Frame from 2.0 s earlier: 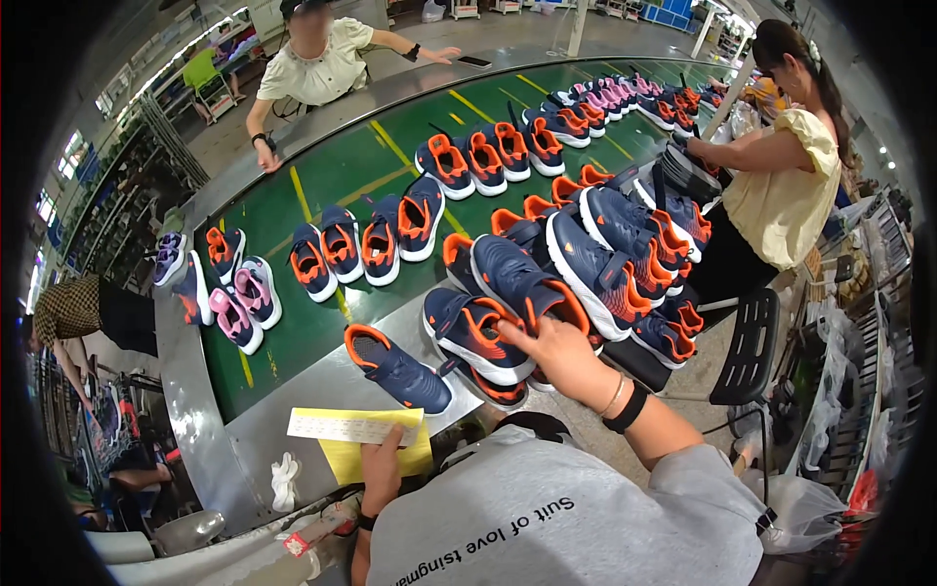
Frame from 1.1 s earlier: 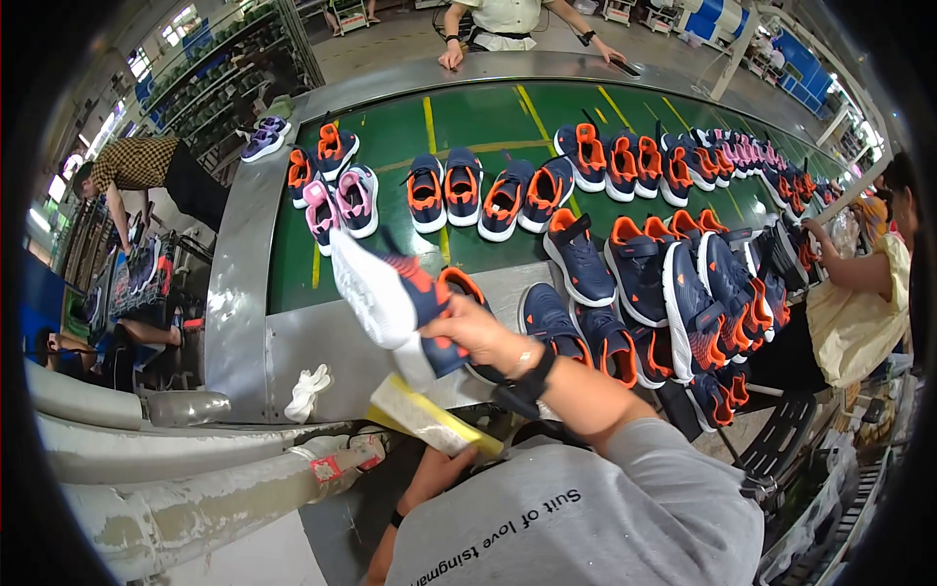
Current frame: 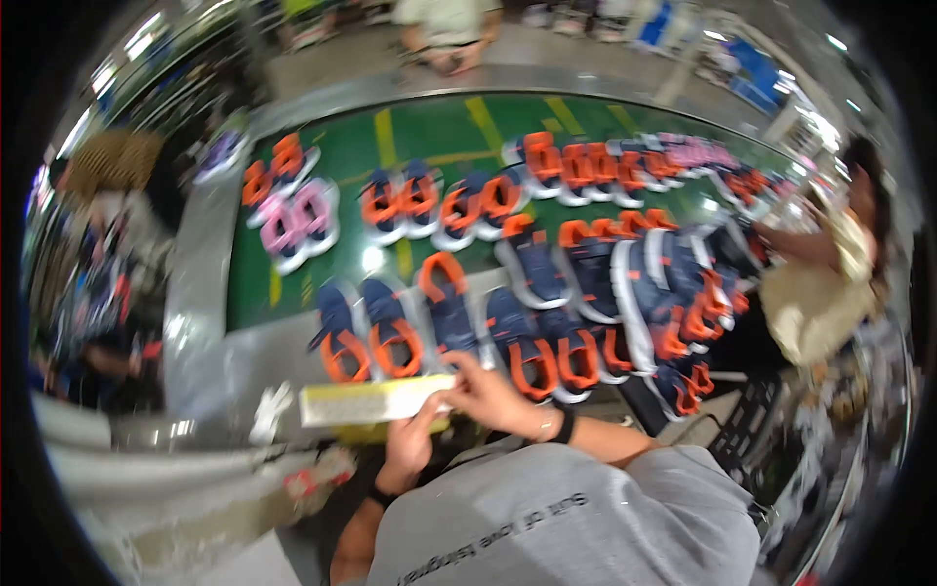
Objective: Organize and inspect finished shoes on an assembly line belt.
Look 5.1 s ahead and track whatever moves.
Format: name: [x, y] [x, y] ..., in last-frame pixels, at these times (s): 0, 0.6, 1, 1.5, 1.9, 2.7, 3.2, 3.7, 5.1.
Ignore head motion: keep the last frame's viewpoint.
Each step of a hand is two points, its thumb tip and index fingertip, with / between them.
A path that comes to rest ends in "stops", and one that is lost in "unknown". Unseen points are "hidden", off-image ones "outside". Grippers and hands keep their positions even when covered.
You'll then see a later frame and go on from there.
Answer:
yellow sheet with white label strip: [375, 404] [478, 380] [489, 371] [498, 371] [497, 371] [447, 421] [441, 424] [437, 430] [443, 422]
left hand: [431, 400]/[436, 387] [397, 388]/[386, 372] [432, 394]/[414, 360] [448, 395]/[435, 369] [443, 391]/[438, 370] [430, 413]/[419, 394] [430, 416]/[402, 383] [426, 417]/[403, 387] [419, 414]/[426, 411]
right hand: [442, 393]/[444, 365] [529, 347]/[523, 331] [538, 348]/[538, 332] [549, 342]/[540, 321] [548, 337]/[542, 312] [440, 409]/[433, 391] [435, 407]/[434, 394] [435, 413]/[441, 405] [437, 384]/[433, 379]

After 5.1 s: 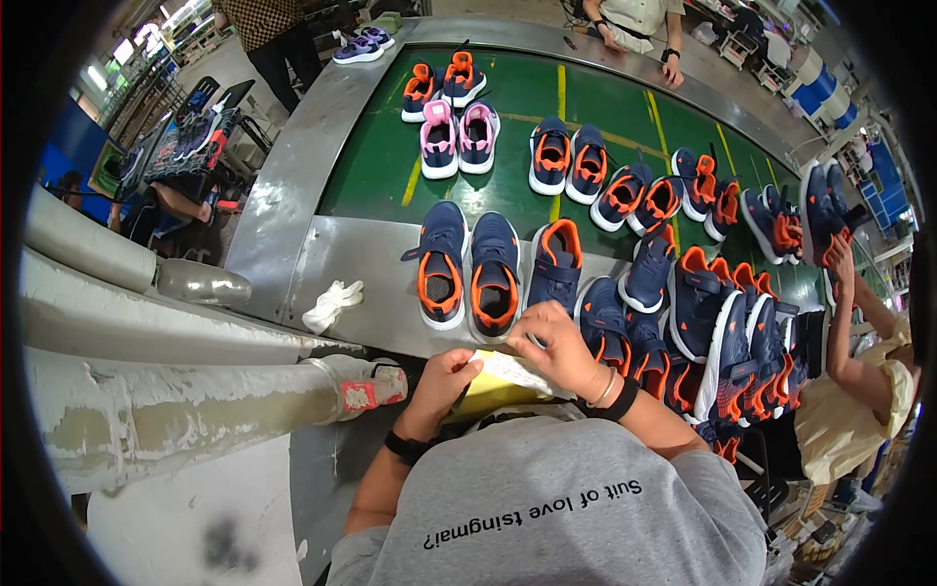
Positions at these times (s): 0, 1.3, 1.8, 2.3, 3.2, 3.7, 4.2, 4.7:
yellow sheet with white label strip: [501, 381] [494, 391] [481, 403] [500, 403] [512, 391] [507, 388] [489, 399] [482, 413]
navy and orange sneaker: [442, 265] [410, 312] [419, 308] [439, 325] [450, 316] [456, 315] [450, 337] [448, 349]
left hand: [480, 363]/[486, 362] [484, 384]/[487, 380] [439, 382]/[449, 379] [450, 378]/[453, 350] [475, 368]/[476, 329] [465, 366]/[467, 336] [462, 378]/[461, 354] [459, 402]/[460, 374]
right hand: [516, 344]/[515, 337] [450, 333]/[455, 331] [467, 327]/[469, 325] [513, 348]/[514, 344] [527, 349]/[523, 334] [528, 342]/[522, 332] [494, 344]/[485, 334] [486, 364]/[474, 352]

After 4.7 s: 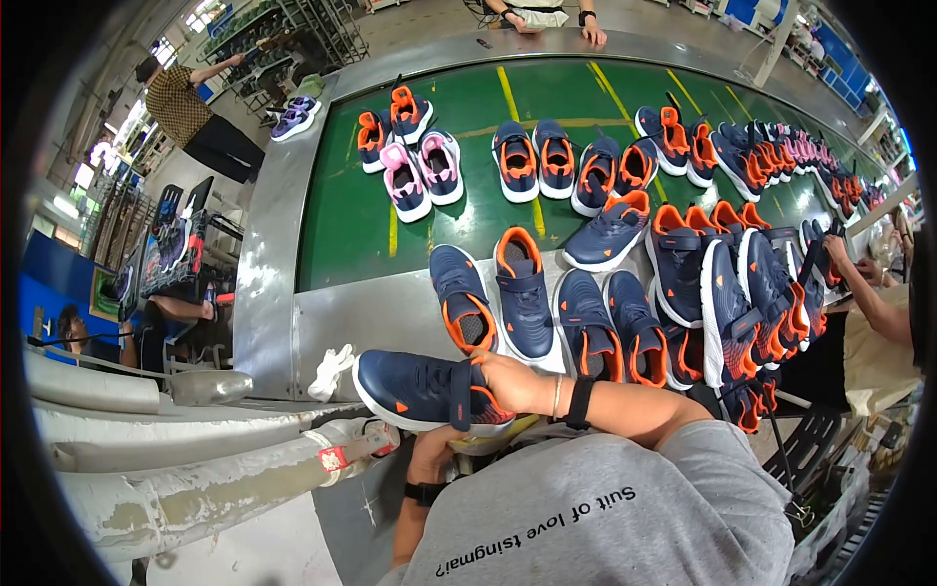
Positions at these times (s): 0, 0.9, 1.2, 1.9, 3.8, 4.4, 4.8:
yellow sheet with white label strip: [492, 437] [473, 428] [477, 410] [431, 432] [417, 405] [468, 395] [487, 411]
navy and orange sneaker: [430, 391] [415, 317] [424, 316] [322, 232] [329, 230] stops
navy and orange sneaker: [463, 299] [460, 293] [466, 293] [359, 205] [374, 212] stops
navy and orange sneaker: [606, 231] [606, 231] [606, 231] [606, 231] [442, 230] [433, 306] [433, 306]
left hand: [466, 432]/[463, 405] [449, 398]/[438, 384] [460, 404]/[454, 392] [468, 421]/[466, 415] [501, 391]/[484, 369] [456, 385]/[448, 370] [476, 368]/[473, 354]
right hand: [478, 392]/[464, 384] [441, 376]/[440, 355] [450, 386]/[446, 349] [338, 268]/[336, 241] [483, 221]/[489, 203] [499, 388]/[490, 361] [641, 268]/[651, 236]

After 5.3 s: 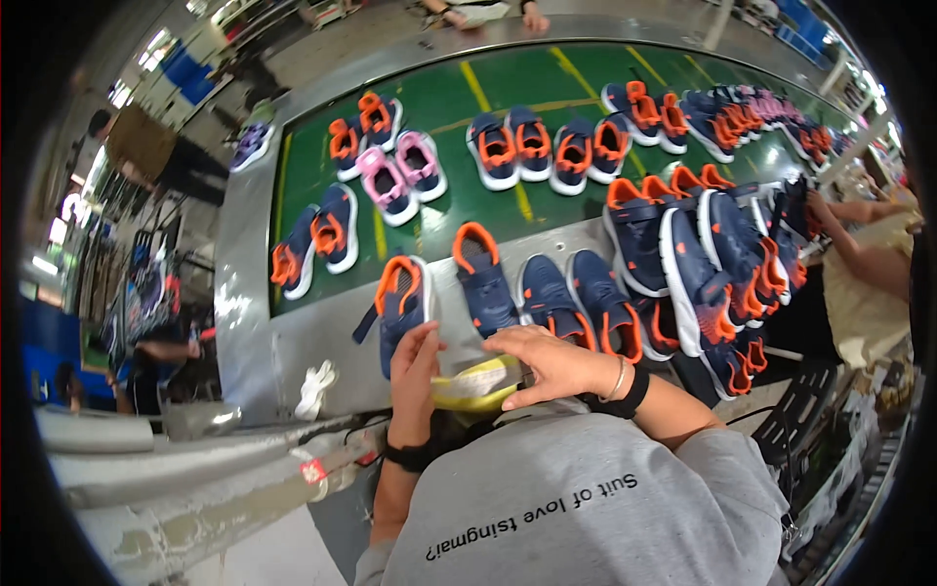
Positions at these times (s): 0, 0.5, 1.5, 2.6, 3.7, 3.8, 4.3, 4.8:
yellow sheet with white label strip: [476, 384] [467, 393] [463, 375] [462, 346] [462, 350] [461, 350] [476, 383] [465, 374]
navy, white and pink sneaker: [387, 186] [387, 186] [387, 186] [387, 186] [386, 300] [389, 299] [375, 330] [366, 338]
left hand: [430, 339]/[433, 327] [425, 368]/[431, 359] [429, 344]/[429, 343] [398, 338]/[403, 331] [397, 302]/[393, 270] [421, 319]/[413, 257] [433, 362]/[413, 311] [419, 340]/[409, 311]
right hand: [508, 400]/[490, 343] [479, 368]/[480, 360] [448, 344]/[444, 337] [450, 194]/[451, 190] [467, 273]/[468, 265] [452, 288]/[453, 279] [432, 318]/[430, 308] [419, 321]/[410, 303]

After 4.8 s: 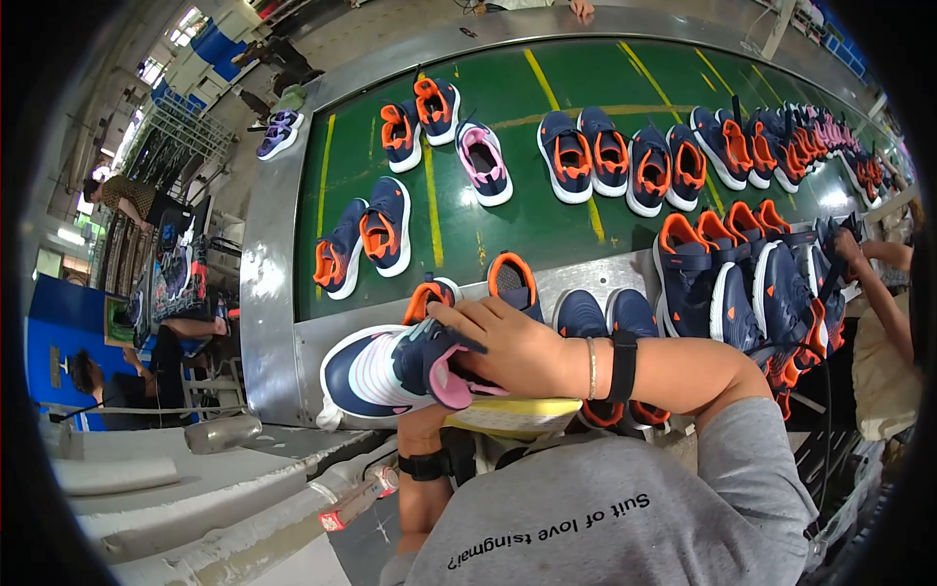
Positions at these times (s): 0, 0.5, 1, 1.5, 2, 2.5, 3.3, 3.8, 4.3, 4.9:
yellow sheet with white label strip: [512, 418] [518, 421] [515, 420] [499, 410] [481, 404] [489, 407] [497, 412] [495, 436] [506, 429] [507, 422]
navy and orange sneaker: [514, 284] [514, 284] [514, 284] [514, 284] [514, 284] [514, 284] [514, 284] [514, 284] [512, 318] [482, 318]
navy and orange sneaker: [430, 300] [430, 300] [430, 300] [430, 300] [430, 300] [430, 300] [430, 300] [402, 344] [423, 370] [423, 370]
navy, white and pink sneaker: [410, 371] [404, 375] [440, 362] [420, 238] [460, 189] stops
left hand: [468, 377]/[459, 343] [466, 369]/[457, 339] [467, 391]/[461, 360] [437, 381]/[433, 342] [429, 378]/[424, 364] [441, 384]/[442, 376] [469, 413]/[467, 406] [476, 438]/[475, 430] [483, 433]/[482, 422] [480, 419]/[477, 411]
right hand: [473, 367]/[463, 344] [460, 361]/[457, 341] [549, 419]/[488, 376] [457, 276]/[471, 264] [461, 275]/[456, 245] [497, 387]/[491, 377] [473, 356]/[458, 341] [426, 372]/[436, 358] [533, 286]/[529, 279] [476, 342]/[487, 333]

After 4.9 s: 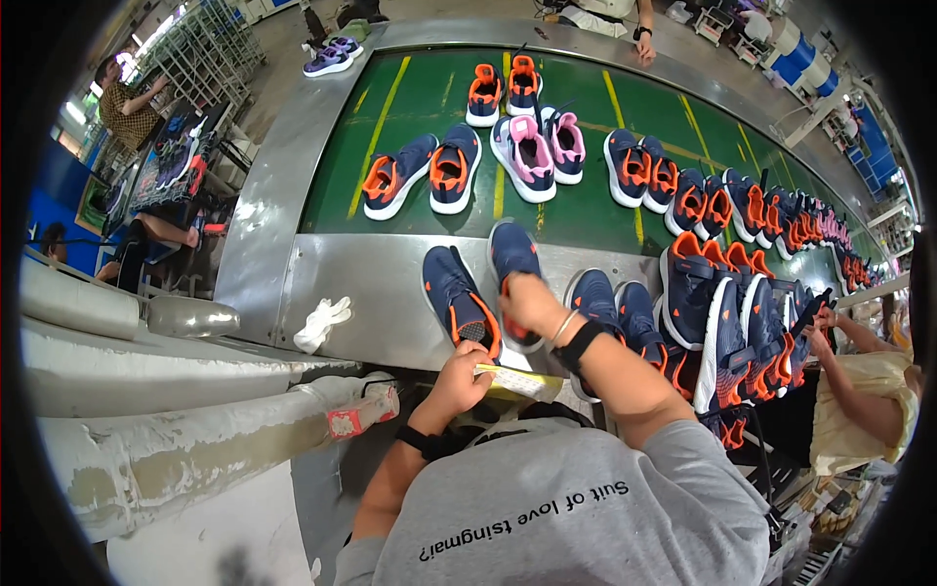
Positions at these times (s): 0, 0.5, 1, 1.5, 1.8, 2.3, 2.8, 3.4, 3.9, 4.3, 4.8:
yellow sheet with white label strip: [517, 382] [481, 392] [477, 406] [498, 404] [492, 404] [484, 405] [484, 403] [491, 390] [501, 372] [510, 356] [510, 373]
navy and orange sneaker: [517, 274] [509, 282] [509, 282] [509, 282] [509, 282] [509, 282] [509, 282] [508, 271] [497, 285] [525, 165] [626, 129]
navy and orange sneaker: [460, 300] [460, 300] [460, 300] [460, 300] [457, 353] [455, 347] [451, 346] [465, 338] [466, 323] [506, 195] [591, 145]
left hand: [490, 374]/[488, 365] [473, 385]/[470, 378] [466, 378]/[472, 379] [465, 395]/[465, 398] [465, 392]/[464, 395] [469, 396]/[469, 395] [469, 395]/[468, 393] [464, 374]/[463, 373] [458, 370]/[458, 365] [464, 353]/[466, 345] [472, 373]/[469, 369]
right hand: [504, 296]/[515, 291] [495, 373]/[493, 363] [493, 387]/[492, 382] [476, 377]/[478, 372] [512, 381]/[513, 375] [501, 370]/[501, 369] [500, 366]/[503, 359] [520, 331]/[524, 326] [497, 344]/[503, 335] [551, 223]/[555, 220] [610, 156]/[614, 155]

